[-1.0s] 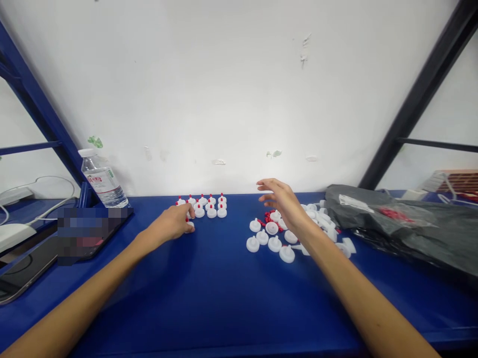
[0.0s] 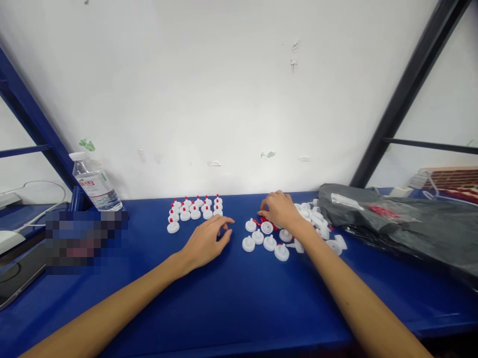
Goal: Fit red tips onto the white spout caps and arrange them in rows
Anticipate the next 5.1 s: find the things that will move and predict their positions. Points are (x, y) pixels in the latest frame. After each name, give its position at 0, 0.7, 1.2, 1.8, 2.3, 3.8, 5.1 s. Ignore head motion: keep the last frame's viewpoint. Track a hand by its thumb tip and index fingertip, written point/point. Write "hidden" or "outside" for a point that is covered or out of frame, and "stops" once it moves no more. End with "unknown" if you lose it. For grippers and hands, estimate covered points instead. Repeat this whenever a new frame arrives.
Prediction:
white spout cap: (250, 226) (229, 224) (223, 222) (221, 220) (220, 222) (219, 228) hidden
small red tip: hidden (252, 204) (235, 213) (224, 213) (223, 215) (217, 222) hidden
left hand: (230, 231)/(236, 225) (232, 227)/(232, 220) (228, 229)/(227, 216) (227, 225)/(225, 212) (227, 227)/(224, 213) (222, 232)/(223, 218) (215, 229)/(216, 216)
right hand: (260, 211)/(263, 211) (253, 204)/(251, 205) (236, 210)/(233, 216) (230, 211)/(227, 215) stops

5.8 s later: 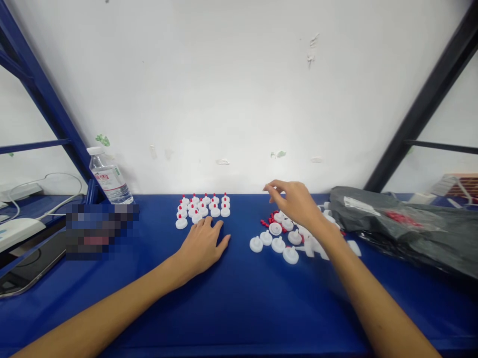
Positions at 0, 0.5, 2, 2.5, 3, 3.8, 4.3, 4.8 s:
white spout cap: (256, 244) (256, 244) (235, 229) (238, 231) (238, 232) (232, 228) (224, 227) (218, 223)
small red tip: hidden hidden (240, 222) (238, 223) (237, 222) (236, 222) (224, 220) (215, 215)
left hand: (228, 235)/(223, 225) (244, 249)/(247, 230) (236, 234)/(245, 226) (239, 236)/(245, 230) (239, 237)/(241, 229) (233, 231)/(234, 225) (227, 227)/(219, 217) (223, 235)/(230, 234)
right hand: (267, 188)/(263, 194) (269, 211)/(270, 214) (241, 221)/(242, 217) (237, 219)/(240, 220) (235, 219)/(241, 221) (240, 208)/(247, 216) stops

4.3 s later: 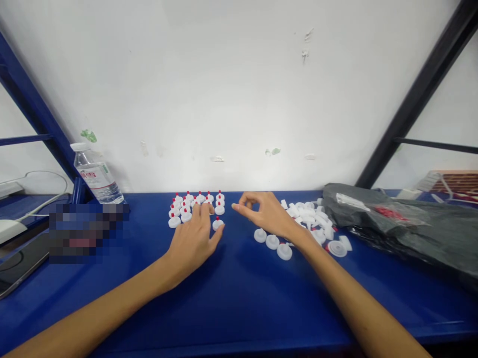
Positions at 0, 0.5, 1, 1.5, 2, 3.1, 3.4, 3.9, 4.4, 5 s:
white spout cap: (218, 225) (213, 222) (203, 215) stops
white spout cap: (270, 226) (270, 226) (270, 226) (270, 226) (270, 226) (271, 225) (267, 209) (266, 199) stops
small red tip: (218, 218) (210, 213) (202, 209) stops
left hand: (221, 225)/(214, 216) (218, 233)/(224, 232) (215, 229)/(214, 229) (207, 230)/(201, 229) (194, 224)/(188, 225) (259, 220)/(261, 220) (259, 220)/(262, 215) (262, 225)/(267, 221) (251, 219)/(253, 219) (226, 211)/(227, 212)
right hand: (234, 206)/(241, 214) (235, 207)/(241, 215) (235, 207)/(242, 215) (235, 207)/(241, 214) (247, 202)/(251, 209) (268, 221)/(269, 223) (263, 204)/(264, 208) (265, 202)/(261, 202) (263, 202)/(259, 202) (261, 202)/(259, 203)

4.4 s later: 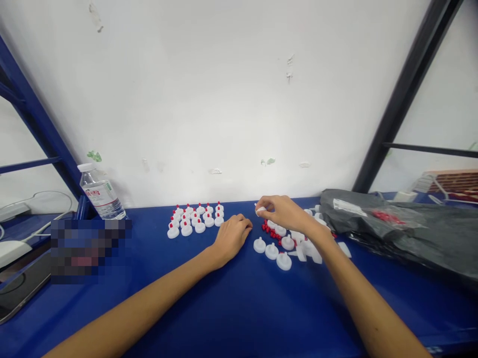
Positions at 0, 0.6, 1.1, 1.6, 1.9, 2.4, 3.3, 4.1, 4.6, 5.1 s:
white spout cap: (260, 210) (259, 211) (254, 214) (238, 225) (234, 224) (230, 222) (221, 232) (209, 226) stops
small red tip: hidden hidden (228, 221) (229, 222) (226, 222) (225, 218) (222, 226) (208, 219) stops
left hand: (250, 229)/(252, 229) (225, 222)/(226, 224) (227, 224)/(231, 221) (231, 219)/(231, 218) (230, 220)/(229, 218) (226, 216)/(228, 212) (222, 225)/(225, 223) (207, 221)/(211, 218) (242, 244)/(245, 228) (260, 252)/(259, 242)
right hand: (260, 212)/(257, 212) (258, 212)/(256, 213) (253, 222)/(249, 208) (238, 234)/(233, 216) (234, 233)/(231, 217) (227, 230)/(235, 216) (234, 214)/(234, 204) (260, 209)/(256, 207) (272, 218)/(272, 217) (263, 227)/(263, 227)

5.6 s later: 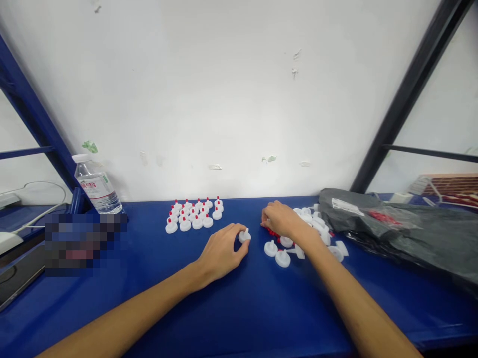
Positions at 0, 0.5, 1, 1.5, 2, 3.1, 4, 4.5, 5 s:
white spout cap: (244, 236) (235, 228) (239, 231) (241, 235) (240, 237) (230, 230) (235, 233) stops
small red tip: (262, 224) (247, 222) (244, 225) (243, 228) (238, 229) (236, 224) stops
left hand: (246, 240)/(248, 233) (239, 232)/(240, 227) (242, 236)/(245, 233) (245, 240)/(246, 236) (245, 241)/(239, 236) (233, 231)/(233, 231) (237, 235)/(237, 231) (237, 236)/(238, 226) (237, 236)/(239, 222)
right hand: (265, 223)/(266, 224) (249, 223)/(250, 224) (244, 227)/(244, 226) (243, 228)/(244, 230) (236, 237)/(239, 235) (243, 227)/(235, 228) (235, 223)/(234, 227) (236, 222)/(232, 227) (236, 226)/(235, 229)

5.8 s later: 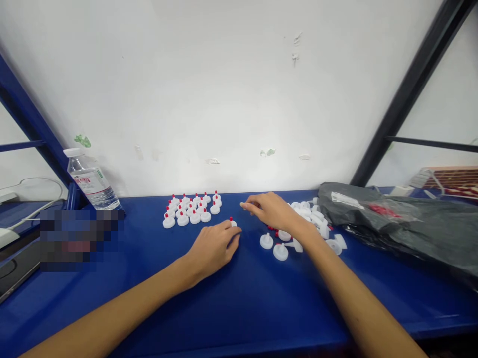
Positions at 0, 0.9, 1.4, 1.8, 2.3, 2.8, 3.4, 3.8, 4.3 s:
white spout cap: (232, 225) (220, 216) (215, 215) stops
white spout cap: hidden hidden (278, 221) (266, 208) (234, 226) (234, 228) stops
small red tip: (231, 219) (219, 210) (215, 209) stops
small red tip: hidden hidden hidden hidden hidden (261, 221) (240, 222) (240, 222) (238, 225)
left hand: (236, 235)/(238, 235) (230, 231)/(228, 218) (232, 232)/(234, 221) (236, 234)/(244, 227) (241, 231)/(241, 224) (239, 232)/(240, 224) (241, 234)/(240, 217) stops
right hand: (242, 204)/(247, 213) (249, 202)/(251, 208) (270, 205)/(271, 206) (268, 203)/(268, 205) (243, 215)/(244, 218) (264, 222)/(265, 222) (243, 223)/(242, 223) (241, 222)/(239, 224) (239, 227)/(239, 229)

